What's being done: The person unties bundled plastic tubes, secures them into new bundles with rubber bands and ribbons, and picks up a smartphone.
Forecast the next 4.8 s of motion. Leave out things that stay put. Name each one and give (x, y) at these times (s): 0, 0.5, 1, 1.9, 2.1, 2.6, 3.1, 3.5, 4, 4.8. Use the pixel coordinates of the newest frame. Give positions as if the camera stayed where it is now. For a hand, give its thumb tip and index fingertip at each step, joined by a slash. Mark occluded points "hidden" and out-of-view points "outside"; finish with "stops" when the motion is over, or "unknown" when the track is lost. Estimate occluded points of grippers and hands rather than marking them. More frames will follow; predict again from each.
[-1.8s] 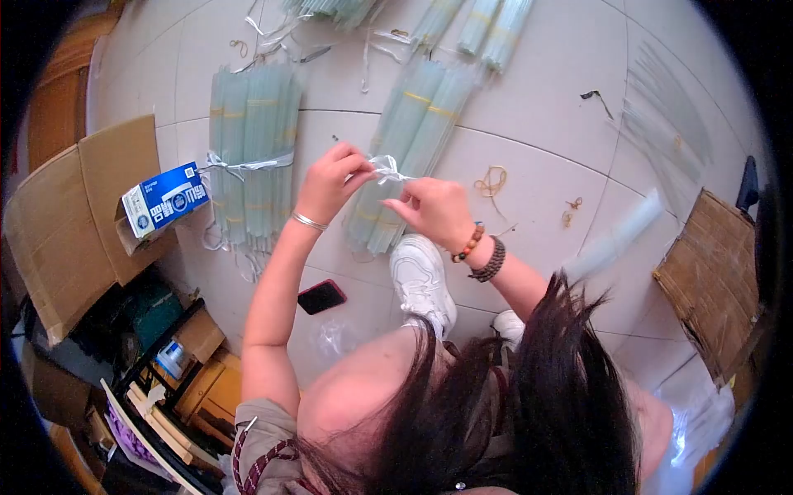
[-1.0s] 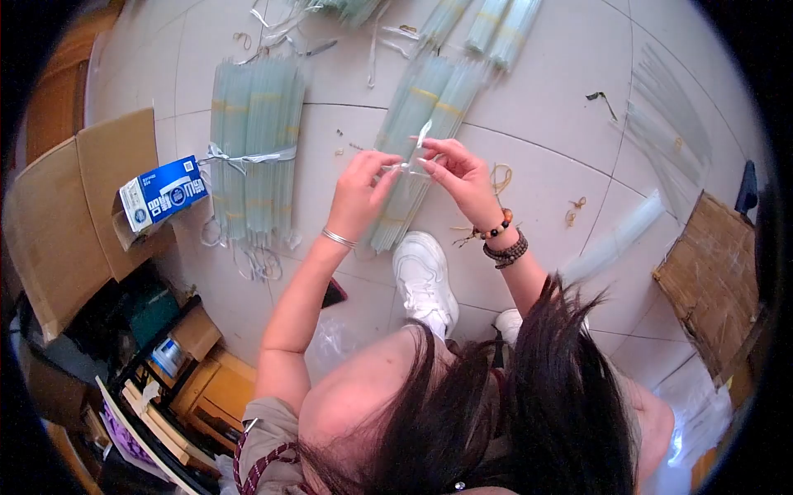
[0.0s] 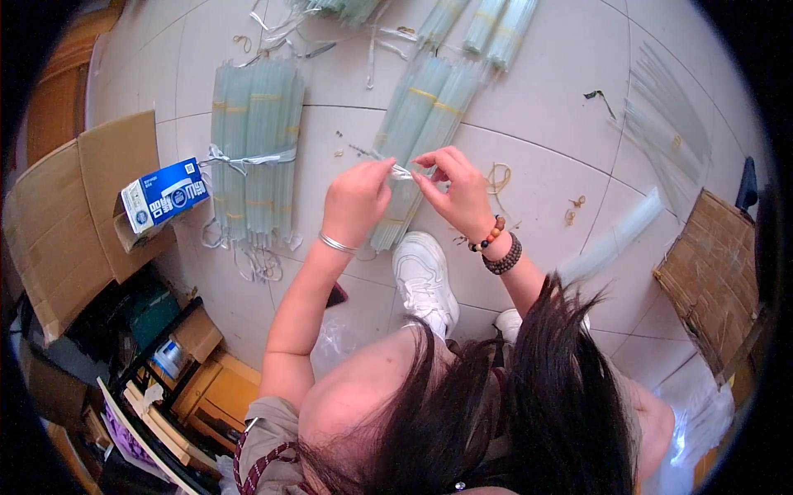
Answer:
left hand: (380, 183)/(391, 160) (397, 178)/(399, 162) (406, 177)/(409, 157) (405, 159)/(403, 151) (358, 134)/(367, 133) (358, 153)/(336, 115) unknown
right hand: (420, 177)/(422, 163) (417, 179)/(417, 164) (421, 176)/(422, 170) (406, 194)/(411, 181) (406, 232)/(404, 224) (464, 158)/(465, 147) (463, 158)/(464, 152) (421, 206)/(434, 203) (449, 147)/(431, 180) (482, 124)/(465, 115)

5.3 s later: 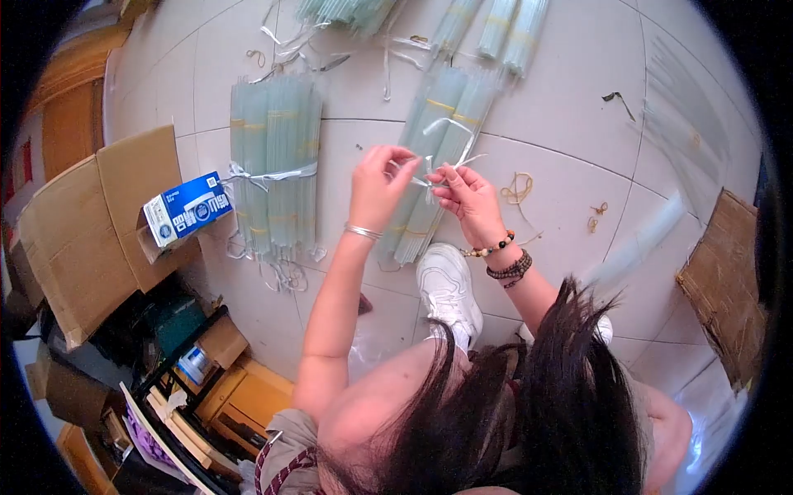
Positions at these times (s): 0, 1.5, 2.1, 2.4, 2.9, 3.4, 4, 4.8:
bundle of plastic tubes with yellow bands: (435, 161) (435, 161) (435, 161) (435, 161) (435, 161) (435, 161) (423, 160) (359, 167)
white ribbon: (431, 181) (434, 189) (433, 183) (427, 177) (431, 184) (432, 187) (410, 177) hidden
left hand: (417, 164)/(409, 159) (420, 210)/(417, 198) (431, 189)/(424, 170) (422, 189)/(430, 166) (424, 189)/(412, 180) (407, 179)/(400, 171) (419, 187)/(383, 147) (461, 26)/(433, 5)
right hand: (447, 170)/(437, 173) (442, 188)/(435, 185) (445, 180)/(449, 174) (431, 180)/(441, 179) (437, 184)/(448, 184) (455, 192)/(468, 194) (435, 172)/(460, 158) (518, 19)/(550, 25)

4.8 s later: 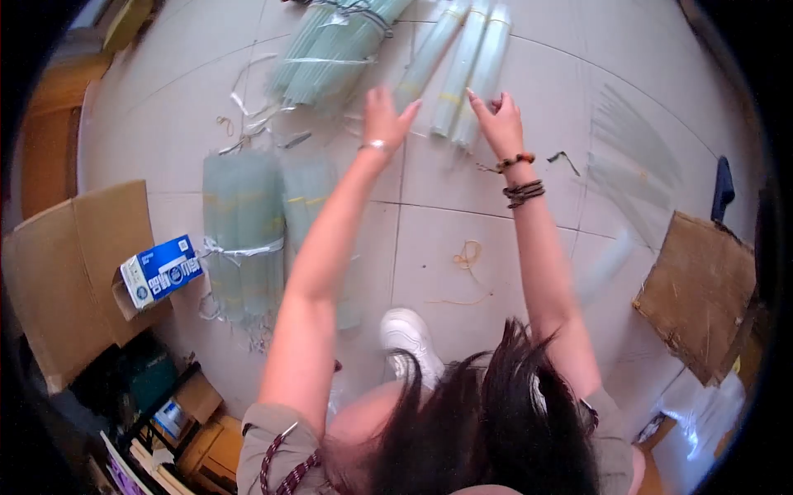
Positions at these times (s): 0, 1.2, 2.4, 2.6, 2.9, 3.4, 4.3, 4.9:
long silver-gray ribbon: (254, 334) (188, 325) (351, 372) (331, 354) (369, 254) (490, 283) (510, 185) (339, 247)
left hand: (415, 105)/(390, 84) (171, 323)/(168, 312) (347, 391)/(337, 364) (279, 391)/(266, 392) (296, 374)/(280, 354) (345, 165)/(367, 134) (185, 245)/(173, 237) (126, 348)/(186, 376)
right hand: (468, 97)/(498, 95) (488, 109)/(498, 90) (381, 394)/(393, 397) (355, 354)/(356, 362) (414, 219)/(387, 203) (603, 78)/(559, 44) (654, 97)/(623, 77) (498, 205)/(474, 164)

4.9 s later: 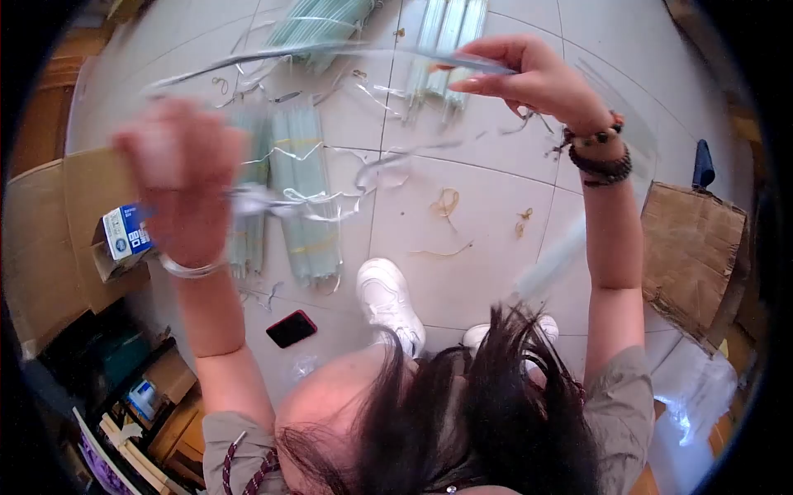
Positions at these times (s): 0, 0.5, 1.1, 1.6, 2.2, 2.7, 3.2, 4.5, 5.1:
long silver-gray ribbon: (335, 52) (371, 33) (349, 107) (331, 95) (282, 122) (453, 129) (574, 205) (501, 164) (476, 168)
thin white ribbon strand: (301, 151) (327, 165) (345, 175) (328, 173) (325, 178) (353, 177) (392, 176) hidden (357, 211)
left hand: (116, 128)/(158, 164) (135, 153)/(144, 143) (232, 77)/(272, 60) (151, 95)/(185, 50) (155, 110)/(198, 52) (351, 83)/(362, 81) (577, 213)/(570, 212) (272, 144)/(281, 151) (353, 128)/(358, 133)
right hand: (465, 81)/(445, 62) (568, 2)/(563, 4) (429, 79)/(433, 61) (377, 124)/(389, 152) (315, 135)/(345, 95) (534, 140)/(518, 172) (585, 236)/(586, 236) (648, 189)/(646, 200) (573, 171)/(579, 160)

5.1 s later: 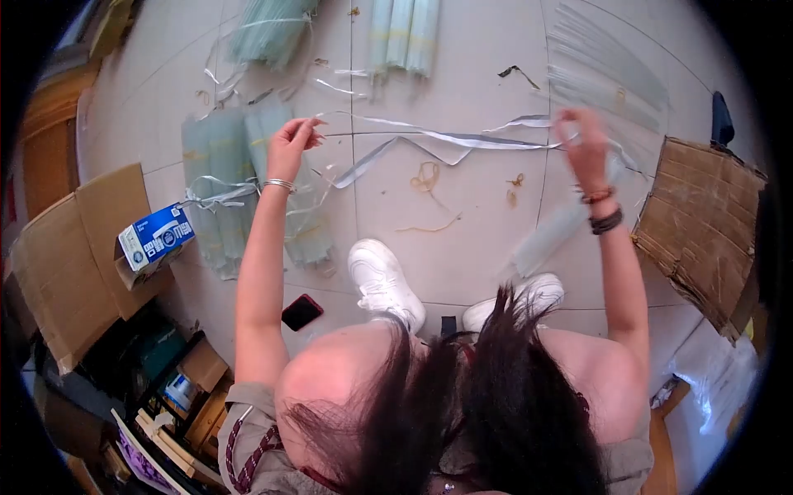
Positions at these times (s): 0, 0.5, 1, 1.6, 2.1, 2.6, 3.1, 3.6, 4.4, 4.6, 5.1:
long silver-gray ribbon: (440, 139) (402, 150) (398, 149) (398, 148) (396, 150) (409, 150) (366, 140) (539, 110) (531, 136) (515, 137) (458, 138)
thin white ribbon strand: (307, 200) (307, 200) (307, 200) (307, 200) (307, 200) (206, 173) (207, 152) (181, 261) hidden hidden hidden
left hand: (311, 119)/(320, 122) (317, 136)/(308, 126) (342, 170)/(329, 155) (238, 133)/(240, 140) (328, 165)/(323, 157) (160, 178)/(159, 175) (107, 239)/(112, 229) (164, 274)/(154, 273) (438, 128)/(449, 80) (484, 173)/(497, 125) (257, 136)/(265, 144)
right hand: (559, 129)/(565, 115) (503, 177)/(505, 171) (496, 156)/(506, 151) (501, 158)/(510, 151) (500, 154)/(511, 150) (500, 155)/(511, 150) (557, 108)/(567, 110) (581, 150)/(588, 145) (549, 178)/(552, 163) (537, 149)/(532, 134) (589, 158)/(591, 157)

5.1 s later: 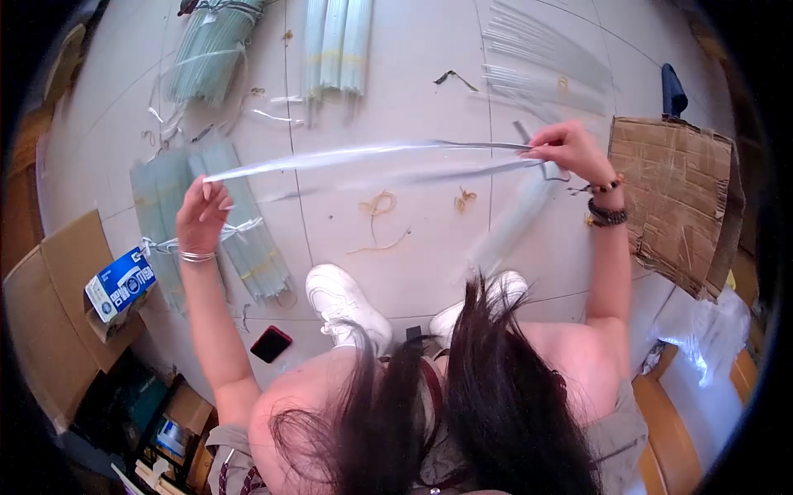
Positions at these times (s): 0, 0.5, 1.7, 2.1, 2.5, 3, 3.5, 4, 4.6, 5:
long silver-gray ribbon: (390, 158) (395, 162) (445, 153) (428, 150) (459, 171) stops
bunch of three banded tube rolls: (336, 47) (336, 47) (336, 47) (336, 47) (340, 14) (334, 54) (402, 191) (414, 235) (414, 195) (393, 172)
single roll of clear plastic tubes: (514, 220) (514, 220) (514, 220) (514, 220) (529, 209) (533, 207) (557, 193) (504, 239) (492, 190) (426, 155)
left hand: (198, 179)/(207, 186) (263, 179)/(268, 182) (323, 157)/(303, 125) (375, 71)/(307, 36) (352, 60)/(294, 29) (315, 80)/(323, 82) (412, 296)/(412, 262) (428, 269)/(419, 204) (413, 257)/(411, 220) (423, 240)/(383, 182)
right hand: (532, 154)/(534, 153) (514, 124)/(521, 124) (521, 160)/(531, 161) (532, 176)/(546, 177) (509, 212)/(542, 211) (515, 208)/(543, 202) (536, 215)/(528, 192) (439, 252)/(439, 218) (425, 239)/(420, 207) (413, 170)/(413, 150)

